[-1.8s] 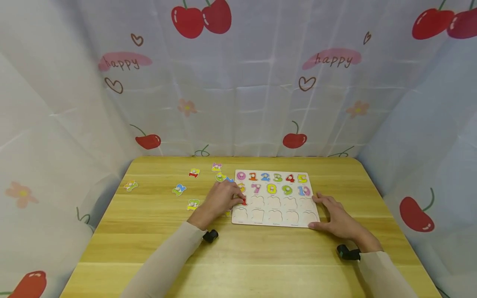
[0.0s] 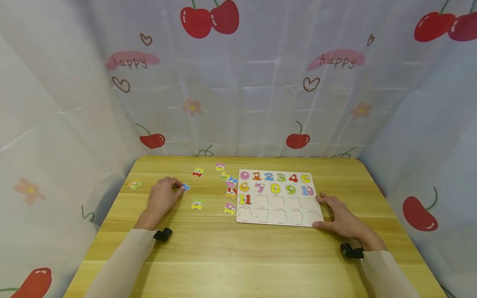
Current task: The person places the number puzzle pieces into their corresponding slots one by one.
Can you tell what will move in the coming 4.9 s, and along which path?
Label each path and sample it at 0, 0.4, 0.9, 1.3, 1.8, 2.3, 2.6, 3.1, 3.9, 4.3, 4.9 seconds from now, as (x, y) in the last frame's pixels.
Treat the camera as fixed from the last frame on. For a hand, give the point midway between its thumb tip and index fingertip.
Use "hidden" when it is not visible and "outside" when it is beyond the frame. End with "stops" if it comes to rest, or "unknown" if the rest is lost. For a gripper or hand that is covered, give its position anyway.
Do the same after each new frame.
green and blue number 12 piece: (184, 188) (185, 188) (198, 183) (220, 188) (243, 196) (263, 203) stops
yellow and green number 13 piece: (197, 204) (197, 204) (197, 204) (197, 204) (197, 204) (197, 204) (197, 204) (197, 204) (197, 204) (198, 203) (206, 198)
left hand: (185, 188) (186, 188) (198, 184) (221, 188) (245, 196) (265, 202) (265, 200) (261, 199) (207, 198) (199, 204) (207, 199)

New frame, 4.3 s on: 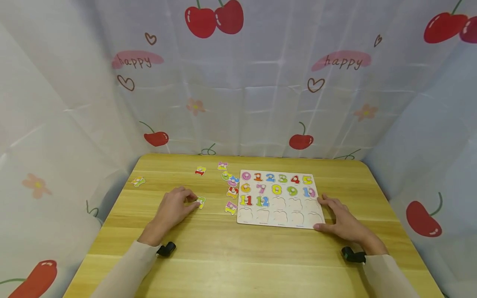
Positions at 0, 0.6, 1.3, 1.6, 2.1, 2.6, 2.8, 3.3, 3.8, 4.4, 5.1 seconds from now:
yellow and green number 13 piece: (199, 202) (207, 197) (255, 195) (269, 198) (280, 203) stops
pink and yellow number 14 piece: (222, 166) (222, 166) (222, 166) (222, 166) (222, 166) (222, 166) (222, 166) (223, 165) (223, 164) (224, 166) (257, 176)
left hand: (200, 203) (208, 198) (253, 194) (270, 197) (282, 201) (282, 200) (276, 195) (247, 175) (229, 165) (226, 164) (261, 177)

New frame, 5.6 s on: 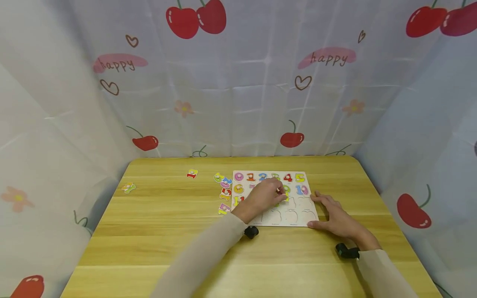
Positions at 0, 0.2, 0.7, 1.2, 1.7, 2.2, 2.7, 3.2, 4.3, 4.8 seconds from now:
orange and red number 15 piece: (225, 193) (225, 193) (225, 193) (225, 193) (225, 193) (225, 193) (225, 193) (226, 193) (261, 190) (295, 201)
left hand: (286, 196) (291, 200) (293, 202) (293, 202) (292, 202) (257, 190) (231, 193) (229, 193) (265, 191) (300, 199)

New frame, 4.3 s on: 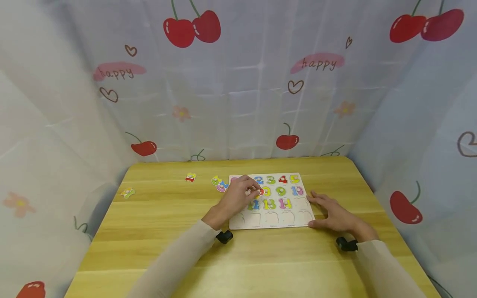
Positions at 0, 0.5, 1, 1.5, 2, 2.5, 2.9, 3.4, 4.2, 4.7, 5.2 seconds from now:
orange and red number 15 piece: (259, 191) (291, 201) (302, 202) stops
green and orange number 16 piece: (128, 193) (128, 193) (128, 193) (128, 193) (128, 193) (128, 193) (128, 193) (128, 193) (135, 190) (145, 193) (183, 196)
left hand: (262, 192) (296, 199) (306, 201) (307, 205) (277, 198) (224, 188) (207, 190) (160, 187) (138, 191) (147, 192) (185, 196)

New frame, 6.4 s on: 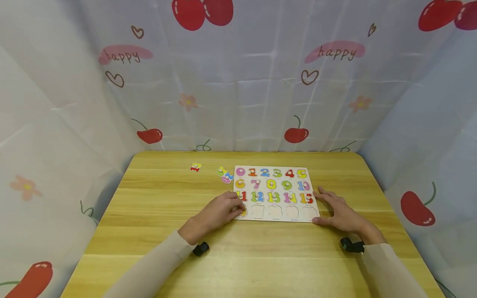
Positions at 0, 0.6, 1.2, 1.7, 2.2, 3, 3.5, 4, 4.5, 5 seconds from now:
yellow and pink number 17 piece: (226, 203) (226, 203) (226, 203) (226, 204) (233, 202) (259, 212) stops
left hand: (246, 213) (245, 213) (220, 195) (229, 204) (239, 200) (263, 212) (263, 212) (253, 196) (217, 168) (198, 165)

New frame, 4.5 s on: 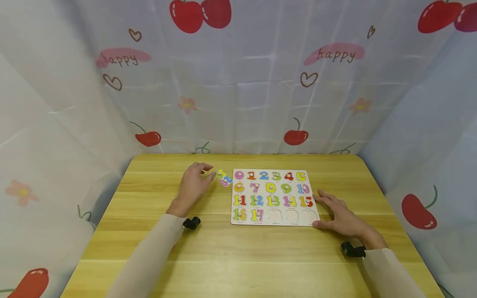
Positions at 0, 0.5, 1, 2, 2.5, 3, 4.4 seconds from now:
red and yellow number 18 piece: (195, 169) (195, 169) (195, 170) (224, 179) (255, 200) (275, 216) (274, 215)
left hand: (216, 171) (197, 168) (197, 168) (226, 180) (258, 201) (278, 215) (236, 182)

